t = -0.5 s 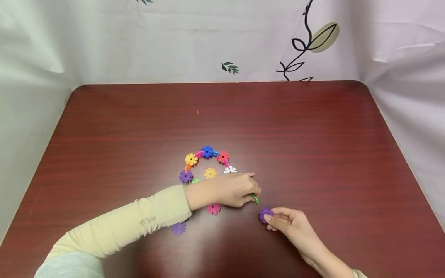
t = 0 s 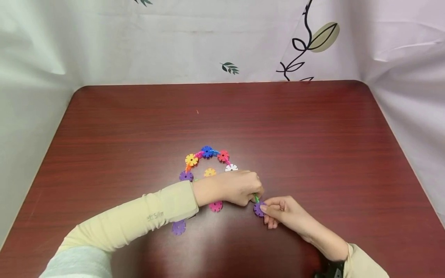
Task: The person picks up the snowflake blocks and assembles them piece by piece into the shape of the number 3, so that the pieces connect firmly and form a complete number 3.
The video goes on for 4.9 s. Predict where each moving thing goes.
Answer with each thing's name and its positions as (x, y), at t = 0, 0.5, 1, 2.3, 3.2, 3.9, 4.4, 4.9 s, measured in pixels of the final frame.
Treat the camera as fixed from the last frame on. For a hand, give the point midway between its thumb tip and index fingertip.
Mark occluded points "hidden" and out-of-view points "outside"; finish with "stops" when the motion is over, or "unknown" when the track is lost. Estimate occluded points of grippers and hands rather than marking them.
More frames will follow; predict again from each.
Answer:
purple snowflake block: (179, 227) (179, 227) (179, 227) (179, 227) (179, 227) (179, 227) (195, 231) (213, 225)
left hand: (251, 202) (253, 202) (252, 199) (249, 200) (190, 175) (179, 201) (196, 239) (247, 224)
right hand: (258, 215) (260, 210) (259, 207) (258, 206) (259, 208) (262, 213) (274, 215) (259, 216)

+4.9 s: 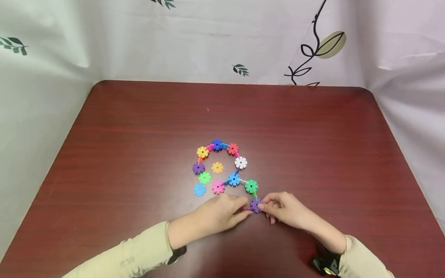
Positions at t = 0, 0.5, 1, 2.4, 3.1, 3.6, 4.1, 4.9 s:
multicolored snowflake block chain: (241, 163) (244, 160) (247, 157) (252, 163) (252, 162) (252, 162) (254, 161) (258, 159)
purple snowflake block: (214, 213) (232, 209) (250, 205) (248, 212) stops
light blue snowflake block: (200, 190) (200, 190) (200, 190) (200, 190) (207, 193) (222, 206) (235, 213) (238, 212)
left hand: (245, 215) (243, 216) (243, 215) (228, 219) (201, 194) (221, 212) (235, 218) (233, 216)

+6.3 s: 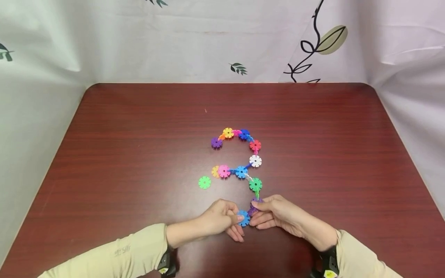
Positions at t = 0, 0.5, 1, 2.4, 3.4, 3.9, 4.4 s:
light green snowflake block: (204, 182) (204, 182) (204, 180) (231, 222) (234, 226) stops
left hand: (240, 223) (224, 216) (205, 182) (224, 228) (227, 232) (232, 232) (210, 174)
right hand: (249, 212) (246, 214) (255, 220) (246, 220) (244, 220) (249, 217) (251, 224)

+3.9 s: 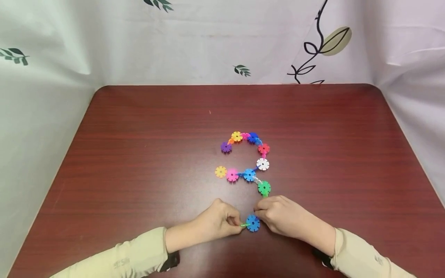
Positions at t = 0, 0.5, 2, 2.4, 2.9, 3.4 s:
orange snowflake block: (220, 171) (220, 171) (231, 220) (233, 216) (236, 218) (234, 224)
left hand: (237, 233) (215, 175) (229, 225) (231, 222) (234, 224) (205, 183)
right hand: (254, 218) (255, 225) (241, 226) (241, 225) (242, 224) (261, 176)

